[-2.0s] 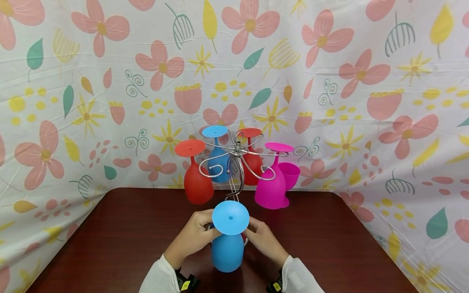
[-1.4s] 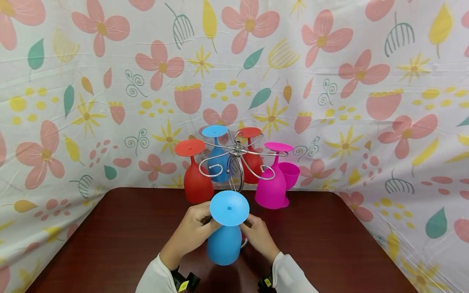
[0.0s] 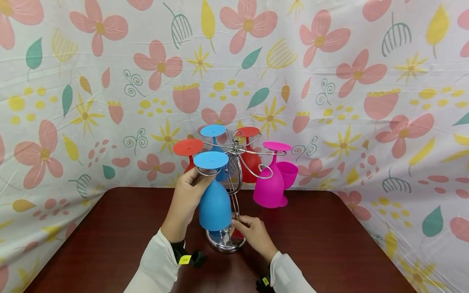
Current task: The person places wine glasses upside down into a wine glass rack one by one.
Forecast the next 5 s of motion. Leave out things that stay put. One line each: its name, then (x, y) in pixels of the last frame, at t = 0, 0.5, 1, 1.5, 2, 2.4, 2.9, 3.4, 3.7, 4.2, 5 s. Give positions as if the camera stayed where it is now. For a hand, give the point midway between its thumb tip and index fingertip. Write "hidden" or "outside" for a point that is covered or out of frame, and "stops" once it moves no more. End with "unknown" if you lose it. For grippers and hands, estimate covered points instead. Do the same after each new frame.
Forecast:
left hand: (220, 170) (214, 174) (219, 179) (217, 187) (205, 200) (205, 219) (225, 238) (229, 246) stops
right hand: (237, 221) (237, 222) (237, 221) (237, 221) (236, 221) (237, 222) (240, 223) (256, 222) (281, 205) (295, 176) (291, 175)

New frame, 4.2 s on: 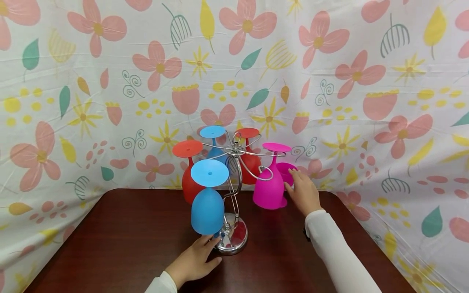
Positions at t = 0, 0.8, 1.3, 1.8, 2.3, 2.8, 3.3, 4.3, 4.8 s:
pink plastic wine glass: (286, 181) (285, 183) (287, 187) (292, 194) (291, 213) (280, 229) (271, 233) (267, 232) (263, 233)
right hand: (294, 177) (291, 176) (297, 178) (308, 180) (310, 193) (302, 211) (293, 220) (287, 225) (281, 227)

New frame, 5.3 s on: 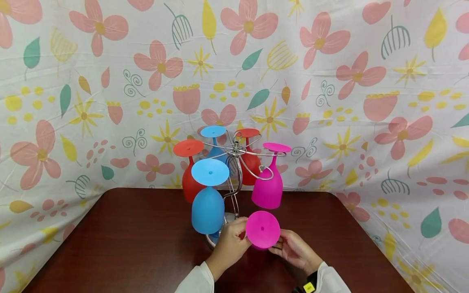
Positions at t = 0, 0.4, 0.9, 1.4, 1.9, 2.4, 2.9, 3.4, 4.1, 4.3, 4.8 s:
pink plastic wine glass: (262, 232) (261, 234) (261, 236) (260, 237) (262, 239) (272, 223) (276, 207) (264, 195) (255, 200) (258, 203) (261, 202)
left hand: (269, 228) (269, 226) (269, 223) (268, 224) (270, 225) (247, 233) (226, 231) (227, 237) stops
right hand: (277, 231) (275, 230) (275, 227) (269, 229) (270, 225) (282, 211) (288, 192) (274, 179) (261, 184) (263, 189) (267, 190)

